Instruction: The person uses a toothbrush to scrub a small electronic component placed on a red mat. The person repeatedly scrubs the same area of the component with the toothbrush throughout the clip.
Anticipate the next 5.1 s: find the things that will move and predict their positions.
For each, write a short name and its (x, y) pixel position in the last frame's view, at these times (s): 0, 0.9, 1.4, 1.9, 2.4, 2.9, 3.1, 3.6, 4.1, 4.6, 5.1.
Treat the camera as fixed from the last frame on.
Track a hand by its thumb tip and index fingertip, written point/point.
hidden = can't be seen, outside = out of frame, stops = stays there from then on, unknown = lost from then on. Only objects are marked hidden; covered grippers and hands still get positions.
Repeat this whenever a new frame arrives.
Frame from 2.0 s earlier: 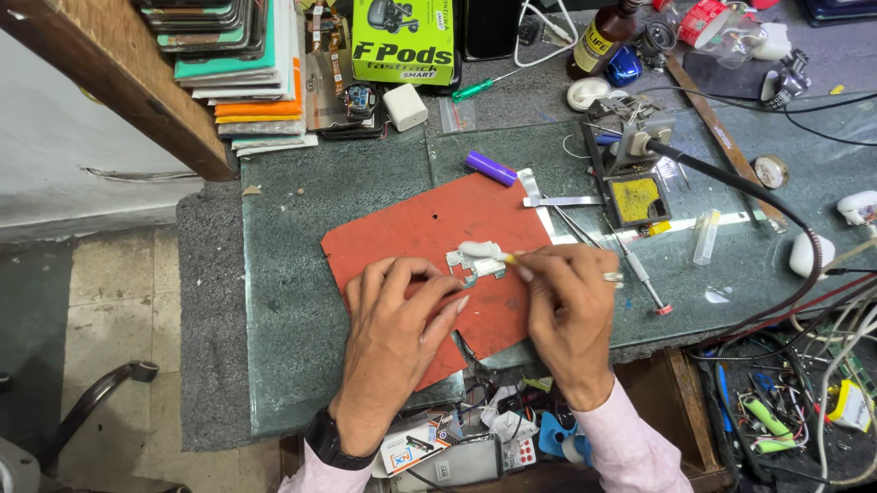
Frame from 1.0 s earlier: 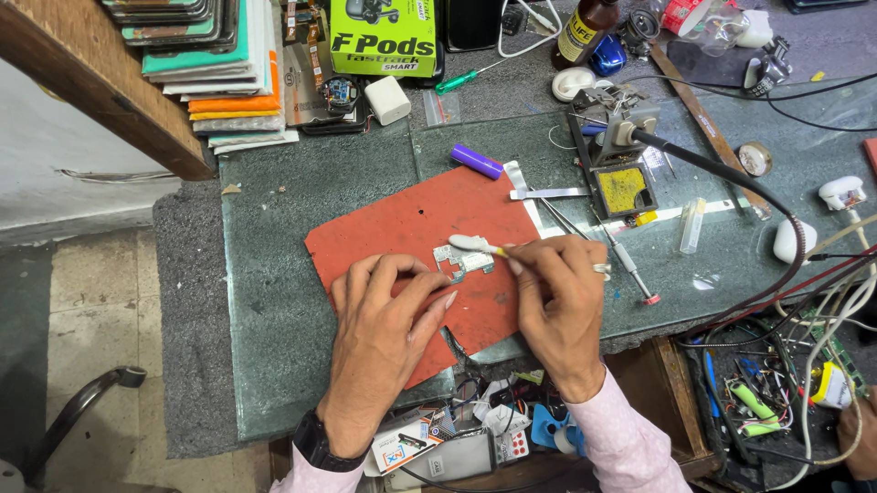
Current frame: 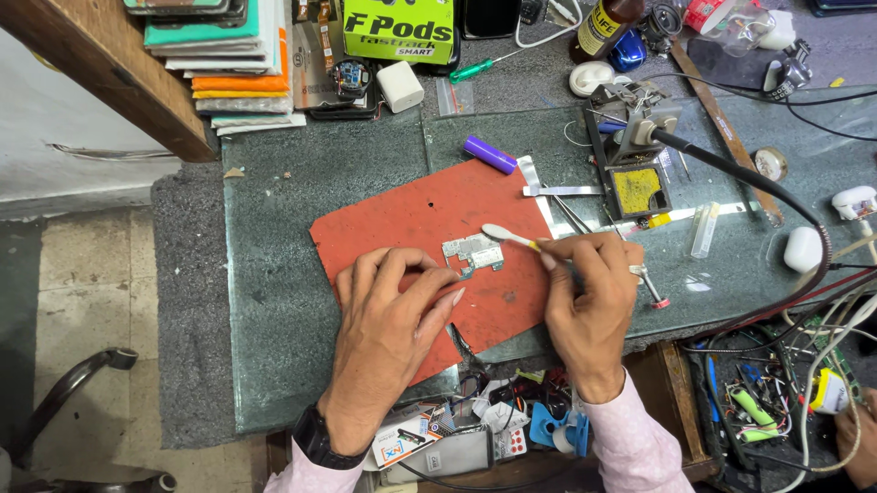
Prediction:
white and yellow toothbrush: (533, 245) (525, 252) (527, 248) (520, 249) (516, 250) (504, 252) (496, 255) (489, 256) (495, 251) (512, 248) (503, 255)
right hand: (543, 258)/(535, 253) (539, 259)/(535, 254) (539, 259)/(534, 254) (538, 258)/(532, 252) (528, 261)/(522, 253) (516, 263)/(508, 258) (512, 264)/(503, 258) (509, 265)/(501, 259) (515, 261)/(507, 251) (520, 257)/(517, 240) (515, 260)/(515, 244)

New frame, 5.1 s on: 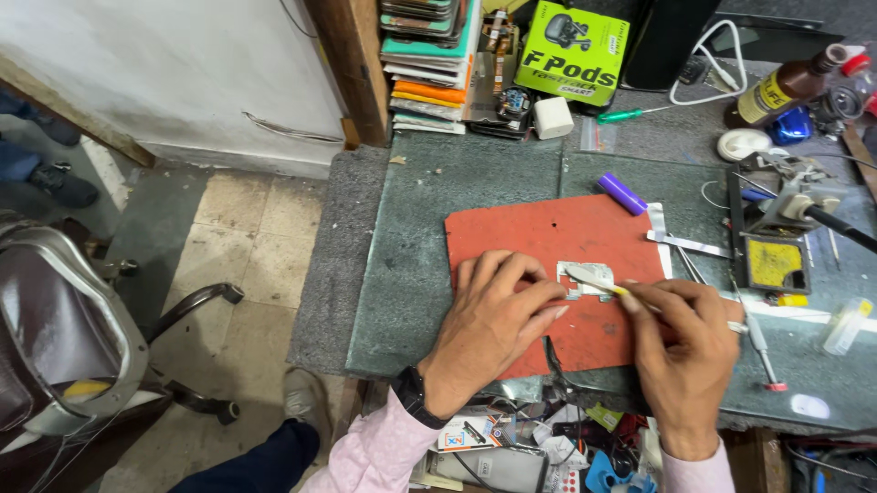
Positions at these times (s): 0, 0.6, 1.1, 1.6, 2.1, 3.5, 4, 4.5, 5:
white and yellow toothbrush: (618, 290) (626, 287) (613, 288) (619, 285) (604, 289) (637, 284) (620, 285) (615, 284) (632, 290)
right hand: (630, 298)/(634, 282) (636, 296)/(637, 286) (639, 300)/(630, 290) (635, 299)/(626, 288) (635, 302)/(624, 288) (653, 300)/(644, 290) (642, 299)/(633, 286) (639, 300)/(629, 288) (647, 299)/(640, 289)

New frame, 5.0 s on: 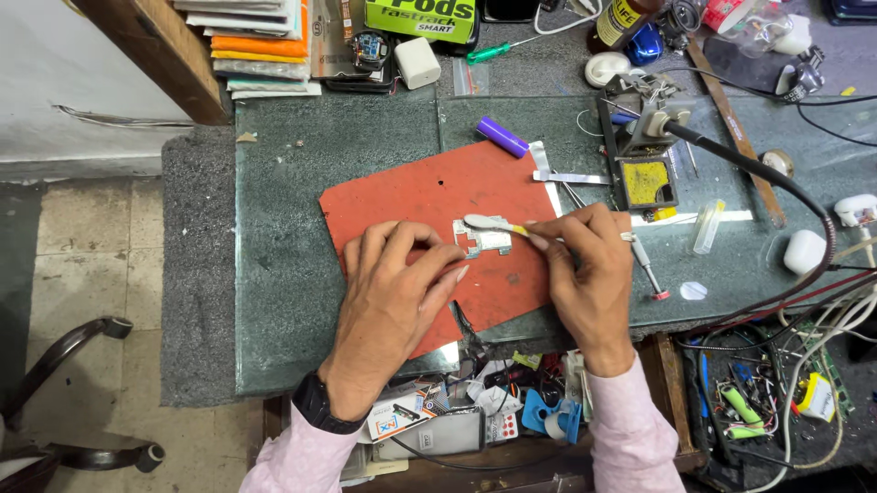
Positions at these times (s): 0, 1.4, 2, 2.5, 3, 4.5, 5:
white and yellow toothbrush: (519, 230) (532, 224) (527, 224) (537, 232) (533, 235) (500, 229) (502, 225)
right hand: (535, 237)/(526, 228) (547, 233)/(541, 220) (553, 233)/(547, 223) (553, 237)/(547, 223) (550, 244)/(540, 229) (534, 237)/(522, 230) (528, 234)/(518, 228)

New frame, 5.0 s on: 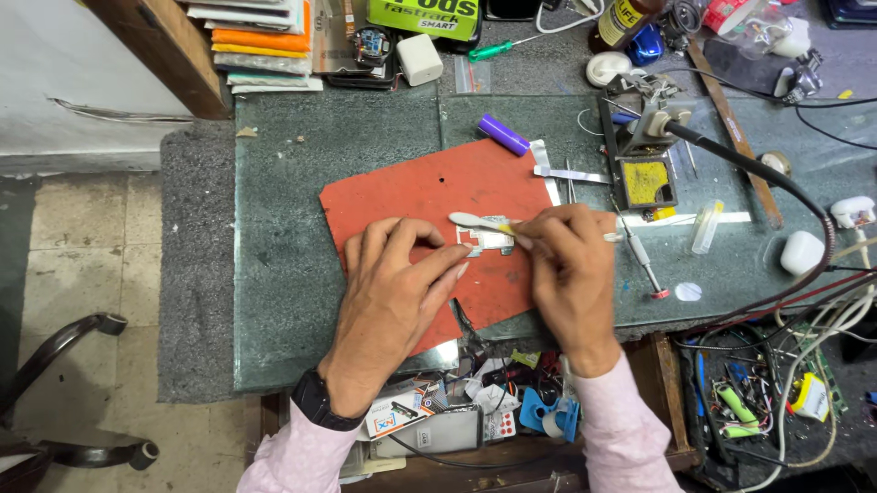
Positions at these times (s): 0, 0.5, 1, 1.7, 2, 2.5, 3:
white and yellow toothbrush: (506, 229) (519, 232) (520, 237) (509, 233) (508, 231) (520, 229) (527, 229)
right hand: (531, 237)/(521, 231) (535, 237)/(525, 228) (540, 243)/(531, 234) (543, 241)/(532, 234) (542, 238)/(531, 231) (550, 239)/(540, 229) (553, 238)/(544, 227)

